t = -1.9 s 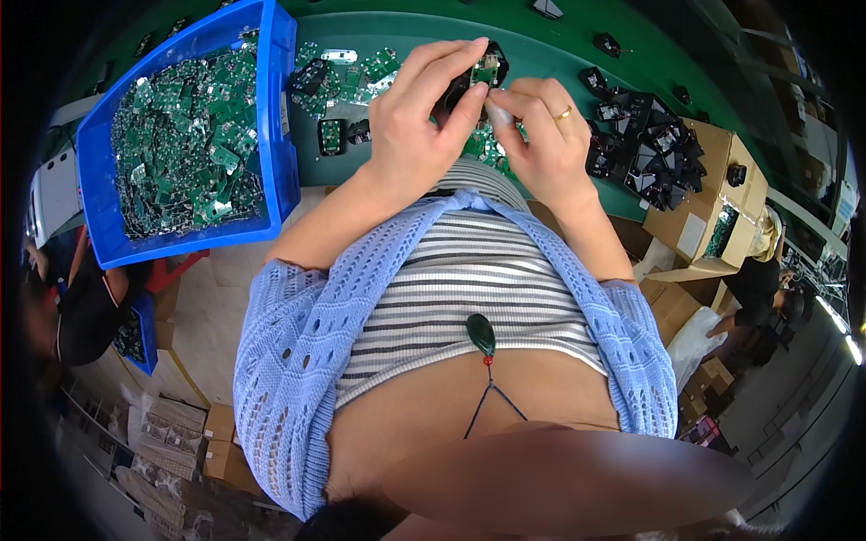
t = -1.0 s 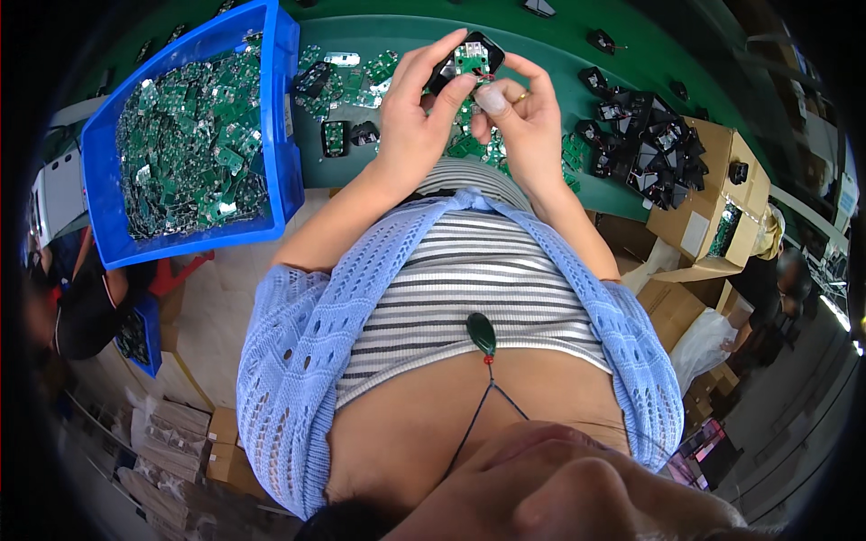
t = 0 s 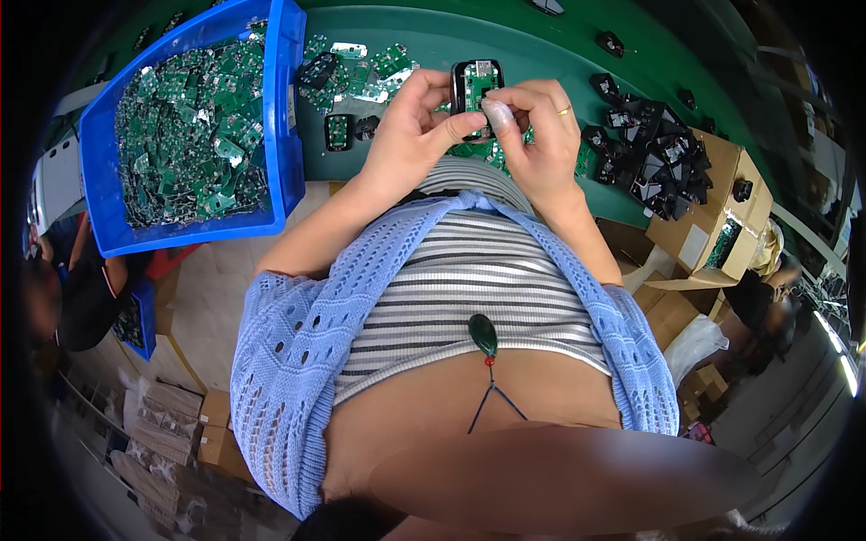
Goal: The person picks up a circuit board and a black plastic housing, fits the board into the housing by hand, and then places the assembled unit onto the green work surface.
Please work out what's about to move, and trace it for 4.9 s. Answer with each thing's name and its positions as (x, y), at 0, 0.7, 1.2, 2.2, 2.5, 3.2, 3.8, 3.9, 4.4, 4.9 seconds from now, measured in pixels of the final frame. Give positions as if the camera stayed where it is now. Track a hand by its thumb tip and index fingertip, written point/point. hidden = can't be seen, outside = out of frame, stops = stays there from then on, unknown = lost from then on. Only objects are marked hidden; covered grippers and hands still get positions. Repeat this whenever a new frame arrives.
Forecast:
black plastic housing: (478, 97) (359, 17) hidden hidden hidden hidden hidden hidden hidden hidden
green circuit board: (480, 92) (360, 15) hidden hidden hidden hidden hidden hidden hidden hidden
black plastic housing: hidden outside (411, 7) (472, 116) (468, 91) (466, 82) (484, 98) (484, 96) (470, 97) (469, 93)
green circuit board: hidden hidden hidden hidden (503, 78) (517, 83) (493, 90) (489, 86) (488, 92) (491, 77)
left hand: (479, 114)/(465, 82) (354, 9)/(353, 12) outside (476, 105)/(477, 92) (468, 84)/(467, 79) (465, 72)/(444, 72) (481, 84)/(471, 76) (481, 89)/(471, 76) (478, 93)/(480, 83) (488, 96)/(491, 81)
right hand: (490, 107)/(500, 99) outside (434, 9)/(439, 13) (498, 99)/(493, 89) (494, 99)/(494, 92) (512, 112)/(510, 97) (513, 96)/(531, 91) (508, 97)/(526, 83) (493, 112)/(496, 99) (511, 106)/(514, 91)

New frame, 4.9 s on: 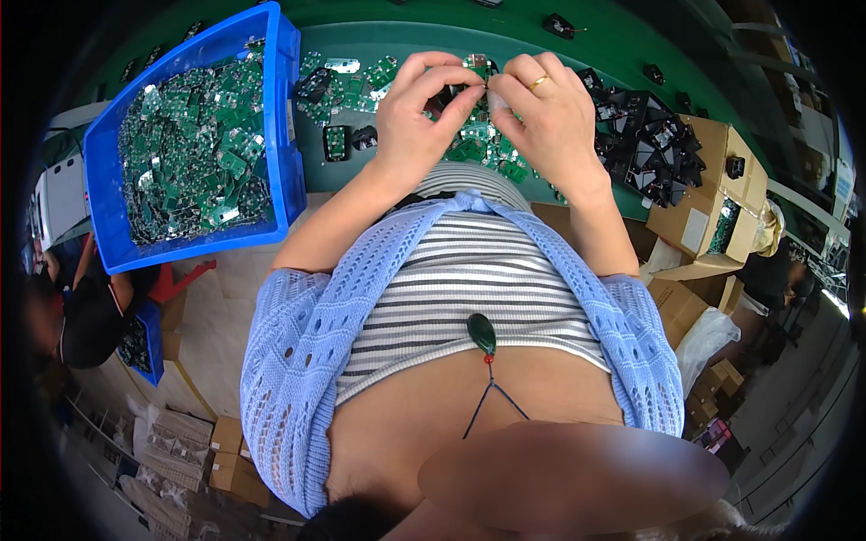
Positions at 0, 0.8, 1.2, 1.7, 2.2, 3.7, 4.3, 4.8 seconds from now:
black plastic housing: (457, 89) (458, 82) (457, 85) (455, 80) (463, 73) (462, 77) (386, 55) outside
green circuit board: (476, 73) (485, 69) (484, 72) (477, 66) (480, 67) (465, 72) (387, 54) outside
left hand: (475, 91)/(477, 77) (473, 83)/(470, 54) (467, 84)/(469, 54) (465, 78)/(461, 52) (460, 71)/(456, 44) (468, 90)/(446, 70) (384, 44)/(375, 40) outside
right hand: (498, 99)/(499, 83) (500, 99)/(509, 88) (505, 104)/(506, 89) (496, 91)/(514, 51) (479, 89)/(495, 63) (474, 85)/(477, 75) outside outside

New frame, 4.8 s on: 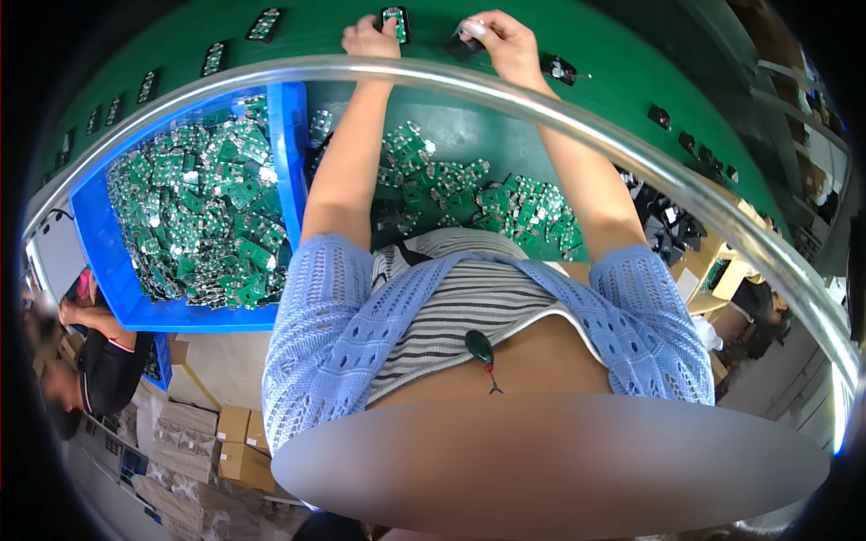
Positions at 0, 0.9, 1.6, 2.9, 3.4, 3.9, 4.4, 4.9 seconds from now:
black plastic housing: (464, 43) (476, 198) (490, 266) (490, 235) (516, 233) (513, 252) (515, 261) (519, 265)
left hand: (394, 15)/(369, 14) (458, 198)/(457, 178) (488, 251)/(496, 233) (494, 207)/(481, 196) (509, 223)/(500, 201) (518, 230)/(522, 208) (520, 241)/(523, 237) (522, 245)/(525, 221)
right hand: (472, 25)/(467, 23) (501, 161)/(499, 156) (531, 220)/(530, 204) (544, 260)/(560, 244) (535, 241)/(551, 224) (546, 243)/(553, 236) (543, 252)/(547, 247) (539, 253)/(549, 254)

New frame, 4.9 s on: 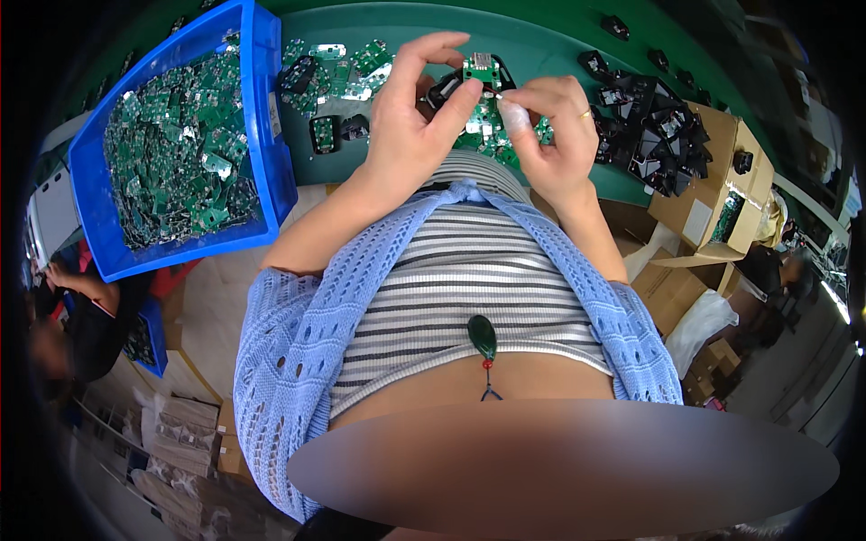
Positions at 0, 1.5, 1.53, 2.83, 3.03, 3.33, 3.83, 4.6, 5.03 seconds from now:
black plastic housing: (468, 83) (457, 75) (458, 72) (460, 65) (421, 50) (415, 34) outside stops
green circuit board: (480, 74) (471, 67) (470, 66) (459, 59) (421, 49) (419, 35) outside stops
black plastic housing: hidden hidden hidden hidden hidden outside outside (445, 127) (444, 103)
left hand: (478, 84)/(476, 56) (461, 67)/(461, 33) (456, 66)/(459, 36) (453, 67)/(443, 51) (420, 47)/(417, 42) (413, 31)/(405, 28) outside (433, 129)/(436, 110) (443, 95)/(449, 96)
right hand: (504, 103)/(514, 94) (477, 88)/(497, 58) (482, 86)/(504, 56) (471, 70)/(472, 57) (444, 1)/outside outside (462, 6)/outside (475, 98)/(473, 92) (526, 112)/(530, 93)

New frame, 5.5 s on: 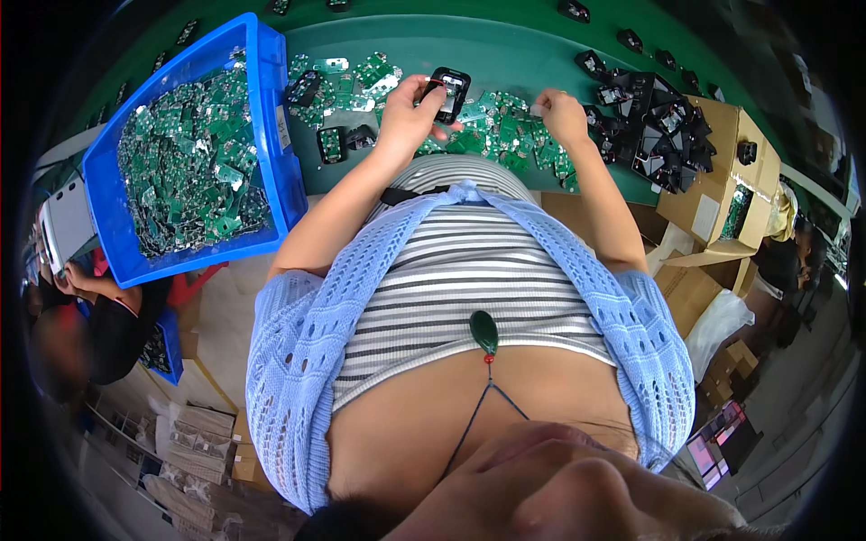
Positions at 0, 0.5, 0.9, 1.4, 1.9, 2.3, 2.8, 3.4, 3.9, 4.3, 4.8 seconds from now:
black plastic housing: (445, 95) (450, 91) (455, 103) (442, 102) (452, 86) (452, 96) (448, 91) (445, 87) (439, 85) (424, 74) (423, 66)
green circuit board: hidden (456, 93) (470, 92) (463, 91) (471, 76) (468, 87) (461, 85) (460, 78) (451, 75) (439, 69) (437, 54)
left hand: (442, 87)/(445, 85) (443, 96)/(441, 77) (451, 91)/(452, 74) (457, 95)/(456, 62) (474, 103)/(476, 87) (468, 93)/(470, 89) (462, 95)/(465, 84) (464, 106)/(464, 86) (450, 83)/(447, 49) (451, 84)/(440, 42) (443, 79)/(439, 68)
right hand: (533, 108)/(541, 102) (479, 109)/(503, 93) (489, 99)/(509, 87) (492, 96)/(488, 87) (501, 108)/(494, 96) (487, 104)/(483, 92) (482, 95)/(493, 84) (483, 106)/(490, 92) (486, 86)/(492, 73) (464, 75)/(471, 60) (460, 80)/(461, 66)

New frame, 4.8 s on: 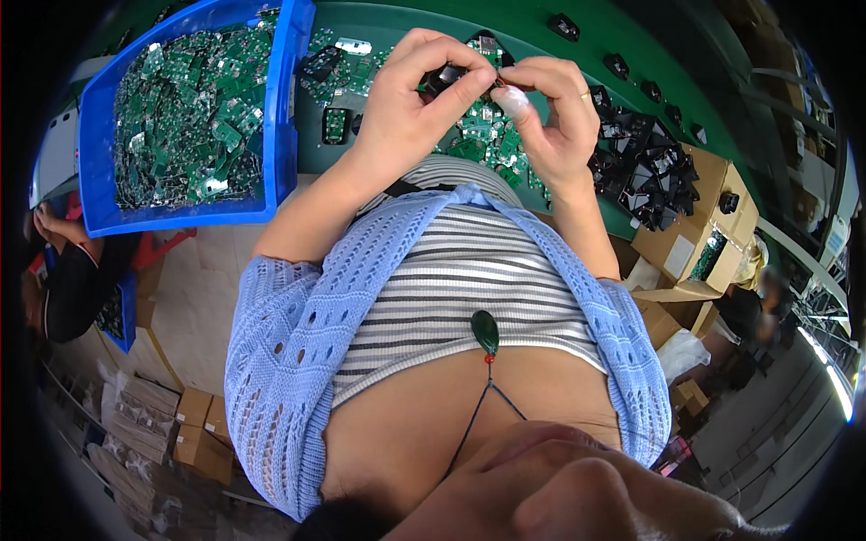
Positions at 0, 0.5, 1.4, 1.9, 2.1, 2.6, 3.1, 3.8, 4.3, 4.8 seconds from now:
black plastic housing: (470, 64) (462, 62) (469, 65) (478, 78) (476, 86) (478, 84) (482, 81) (482, 74) stops
green circuit board: (487, 55) (484, 54) (489, 56) (490, 87) (476, 97) (493, 78) (485, 79) (489, 73) (485, 71) (481, 75)
left hand: (486, 80)/(484, 69) (479, 70)/(480, 23) (483, 67)/(487, 28) (467, 69)/(477, 47) (473, 90)/(480, 67) (472, 80)/(464, 61) (471, 77)/(464, 62) (474, 69)/(467, 55) (475, 72)/(465, 54) (474, 78)/(464, 58)
right hand: (500, 86)/(508, 73) (500, 83)/(510, 74) (497, 94)/(528, 60) (504, 102)/(532, 76) (481, 122)/(493, 103) (496, 87)/(506, 85) (493, 84)/(499, 75) (498, 87)/(500, 74) (495, 84)/(498, 71) (499, 96)/(491, 76)

